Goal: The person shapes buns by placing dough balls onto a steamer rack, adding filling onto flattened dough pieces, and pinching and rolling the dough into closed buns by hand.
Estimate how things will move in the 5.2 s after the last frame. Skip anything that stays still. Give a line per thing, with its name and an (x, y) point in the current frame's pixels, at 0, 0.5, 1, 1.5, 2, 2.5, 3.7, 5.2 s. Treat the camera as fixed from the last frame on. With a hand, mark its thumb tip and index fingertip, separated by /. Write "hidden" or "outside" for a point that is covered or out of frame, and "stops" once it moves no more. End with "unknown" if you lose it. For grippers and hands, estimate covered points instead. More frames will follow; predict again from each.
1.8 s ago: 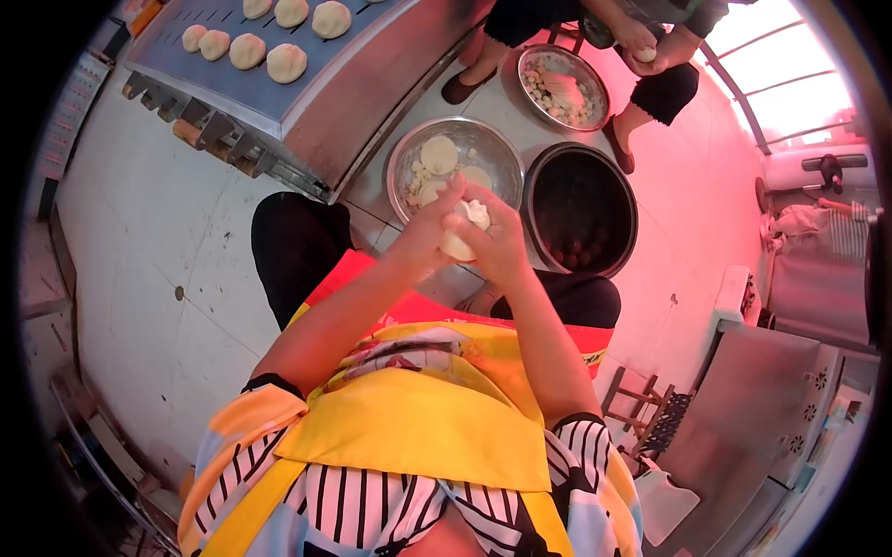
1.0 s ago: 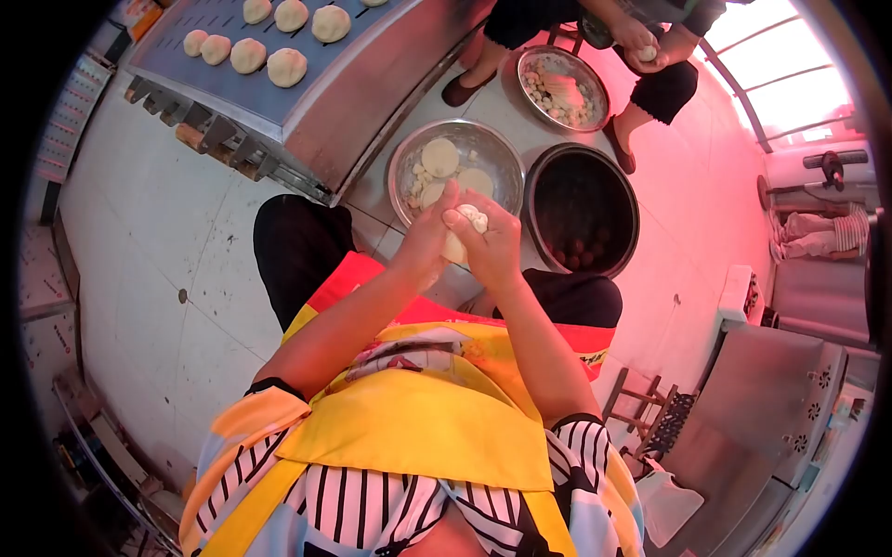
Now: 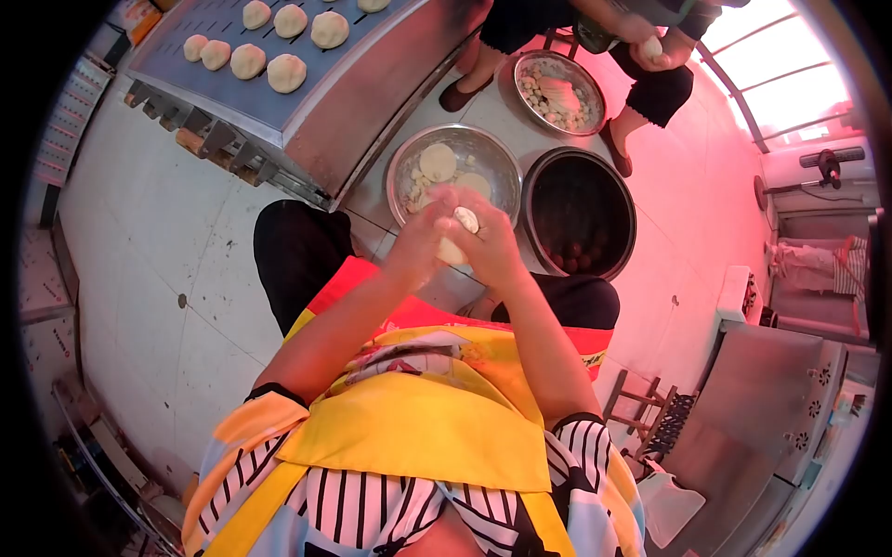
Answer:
white dough bun: (457, 238) (458, 236) (452, 240) (452, 235) (446, 218) (439, 209) (435, 216) (466, 245)
left hand: (442, 194)/(470, 203) (440, 198)/(463, 200) (442, 197)/(466, 205) (437, 192)/(460, 197) (418, 185)/(445, 194) (423, 190)/(448, 186) (392, 179)/(454, 194) (421, 190)/(484, 228)
right hand: (439, 219)/(443, 203) (438, 220)/(444, 201) (434, 221)/(432, 207) (434, 215)/(434, 191) (438, 222)/(463, 188) (462, 202)/(467, 193) (469, 202)/(472, 156) (433, 264)/(462, 208)

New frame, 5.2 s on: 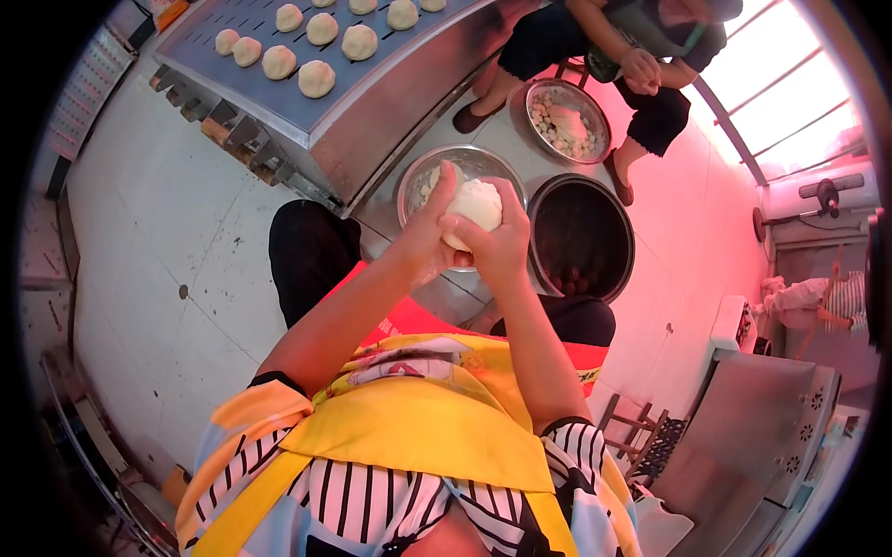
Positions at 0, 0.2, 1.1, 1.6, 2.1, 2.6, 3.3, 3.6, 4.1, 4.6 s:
white dough bun: (472, 212) (474, 231) (469, 245) (480, 258) (481, 256) (467, 268) (390, 226) (343, 242) (333, 227) (235, 116)
left hand: (440, 160)/(488, 200) (454, 187)/(490, 235) (442, 200)/(488, 235) (450, 206)/(504, 233) (456, 212)/(501, 232) (439, 218)/(486, 236) (355, 195)/(408, 195) (295, 207)/(360, 205) (295, 182)/(345, 186) (198, 130)/(235, 104)
right hand: (444, 222)/(471, 184) (450, 242)/(467, 198) (441, 264)/(465, 214) (448, 280)/(480, 220) (455, 270)/(482, 208) (433, 294)/(458, 222) (358, 259)/(379, 183) (322, 288)/(333, 200) (342, 257)/(317, 202) (231, 125)/(215, 104)

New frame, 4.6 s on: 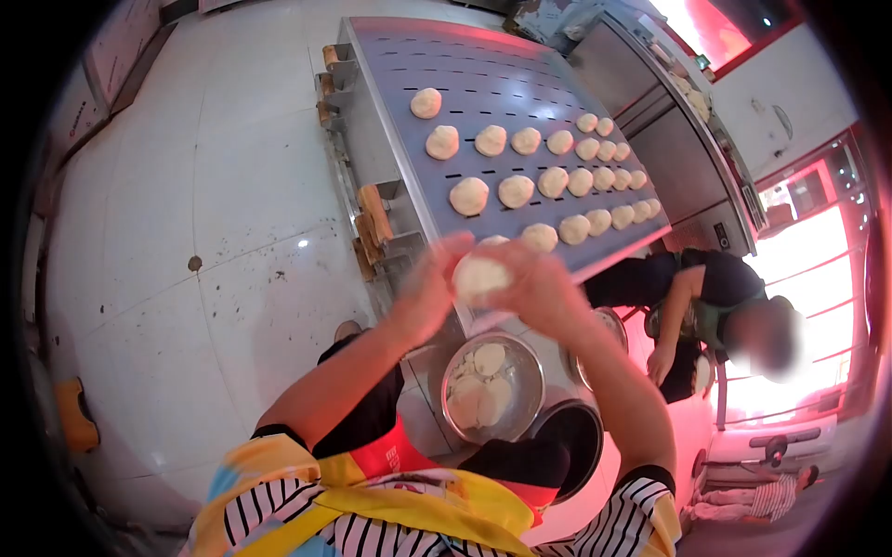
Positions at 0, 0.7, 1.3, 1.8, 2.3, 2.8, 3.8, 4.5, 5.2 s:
white dough bun: (481, 277) (480, 104) (471, 110) (472, 107) (466, 87) stops
round dough wrapper: (496, 397) (496, 397) (496, 397) (496, 397) (496, 397) (496, 397) (494, 386) (595, 406) (540, 417)
left hand: (428, 238)/(467, 240) (407, 191)/(404, 176) (396, 187)/(400, 178) (398, 184)/(399, 177) (400, 180)/(400, 176) (399, 171)/(406, 169) (508, 389)/(508, 381) (585, 367)/(599, 392) (541, 378)/(542, 397)
right hand: (485, 297)/(480, 251) (468, 102)/(470, 89) (471, 108)/(461, 96) (465, 106)/(463, 93) (460, 96)/(467, 77) (627, 274)/(634, 260) (491, 401)/(494, 397) (600, 416)/(604, 411) (515, 457)/(512, 453)

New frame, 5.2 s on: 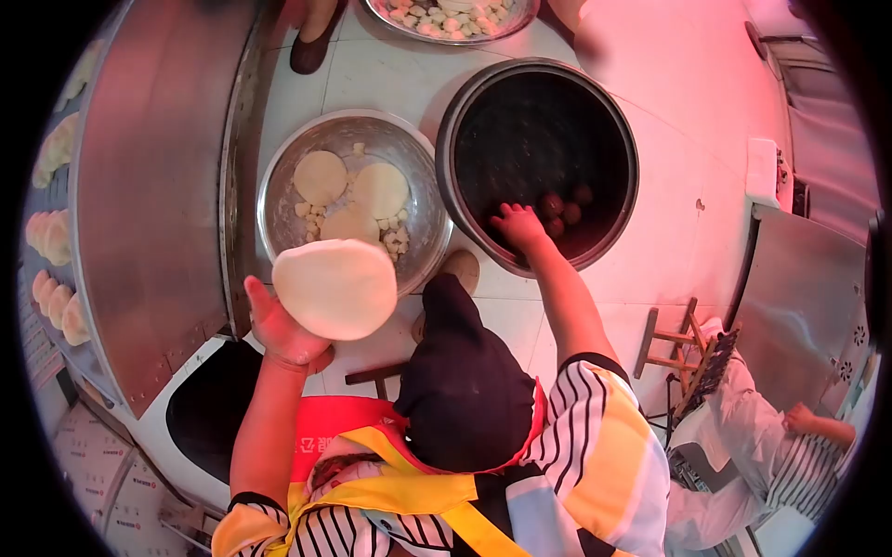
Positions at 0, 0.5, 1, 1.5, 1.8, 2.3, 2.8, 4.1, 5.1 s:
round dough wrapper: (334, 288) (352, 326) (255, 489) (265, 515) (272, 507) (271, 506) (272, 507) (267, 501) (284, 468)
dark brown filling ball: (507, 220) (370, 349) (245, 494) (260, 502) (269, 499) (267, 494) (272, 488) (267, 477) (280, 468)
left hand: (239, 275)/(315, 242) (270, 284)/(359, 274) (241, 508)/(230, 467) (256, 522)/(244, 488) (265, 523)/(252, 486) (263, 511)/(247, 474) (256, 485)/(250, 459) (255, 475)/(258, 450) (273, 460)/(275, 431)
right hand: (502, 224)/(496, 220) (386, 380)/(350, 316) (264, 454)/(270, 442) (260, 495)/(266, 489) (270, 485)/(276, 482) (271, 489)/(267, 478) (274, 490)/(274, 486) (274, 492)/(258, 465) (288, 483)/(284, 478)

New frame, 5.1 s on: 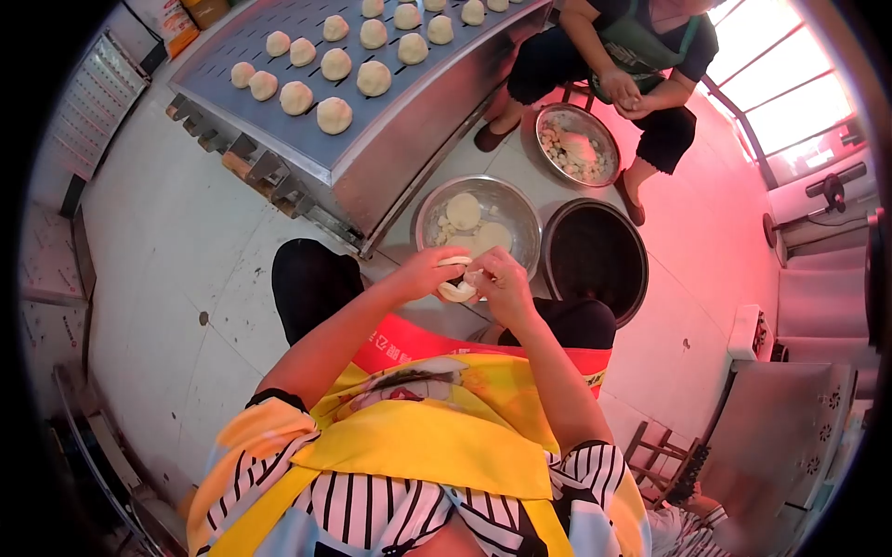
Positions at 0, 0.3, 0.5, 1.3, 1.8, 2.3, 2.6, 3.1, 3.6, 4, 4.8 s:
round dough wrapper: (457, 278) (454, 273) (454, 278) (452, 269) (446, 275) (437, 284) (442, 273) (432, 276) (437, 261) (450, 283) (455, 271)
dark brown filling ball: (456, 276) (452, 272) (453, 275) (452, 257) (445, 262) hidden hidden hidden hidden hidden hidden
left hand: (461, 265)/(467, 256) (456, 264)/(460, 250) (455, 272)/(464, 260) (438, 241)/(456, 249) (422, 233)/(457, 251) (440, 239)/(459, 271) (419, 235)/(453, 248) (443, 226)/(456, 268) (430, 227)/(451, 250) (453, 237)/(473, 252) (438, 228)/(470, 241)
right hand: (468, 277)/(469, 273) (462, 273)/(466, 268) (461, 277)/(463, 272) (466, 255)/(472, 253) (454, 268)/(458, 257) (444, 275)/(448, 270) (446, 268)/(450, 262) (437, 275)/(440, 262) (445, 262)/(455, 228) (458, 254)/(453, 247) (448, 256)/(447, 239)

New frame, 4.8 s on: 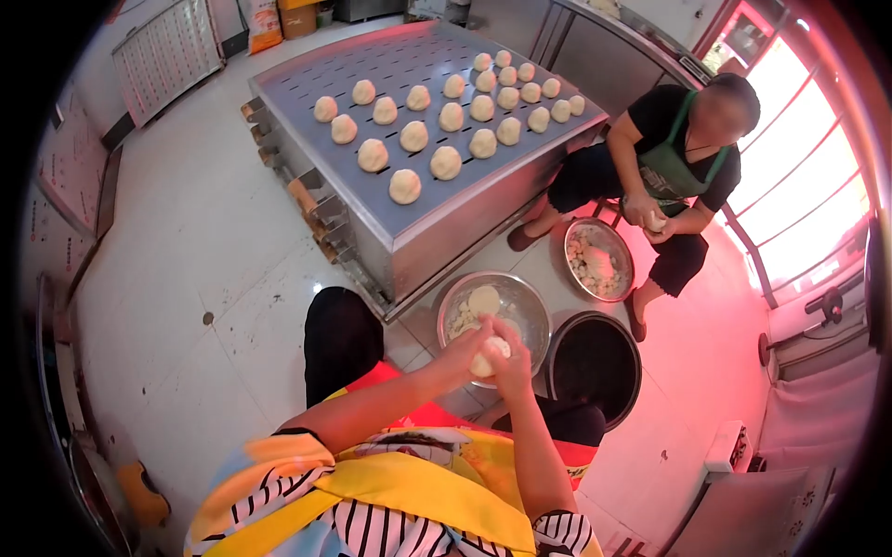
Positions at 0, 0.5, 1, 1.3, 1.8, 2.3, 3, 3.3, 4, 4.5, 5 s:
round dough wrapper: (488, 356) (487, 357) (485, 365) (488, 363) (489, 366) (489, 361) (518, 372) (505, 370) (497, 359) (487, 353) (483, 338)
left hand: (483, 318)/(504, 334) (483, 315)/(504, 335) (486, 326)/(501, 343) (489, 325)/(502, 343) (492, 326)/(503, 348) (490, 325)/(504, 340) (517, 338)/(530, 356) (507, 339)/(523, 356) (496, 330)/(510, 337) (483, 316)/(500, 330) (479, 317)/(484, 308)
right hand: (486, 343)/(487, 328) (477, 347)/(490, 323) (474, 355)/(476, 337) (479, 352)/(478, 334) (483, 351)/(483, 331) (480, 356)/(495, 328) (515, 364)/(510, 346) (502, 355)/(498, 338) (488, 345)/(483, 329) (476, 349)/(494, 308) (488, 337)/(499, 328)

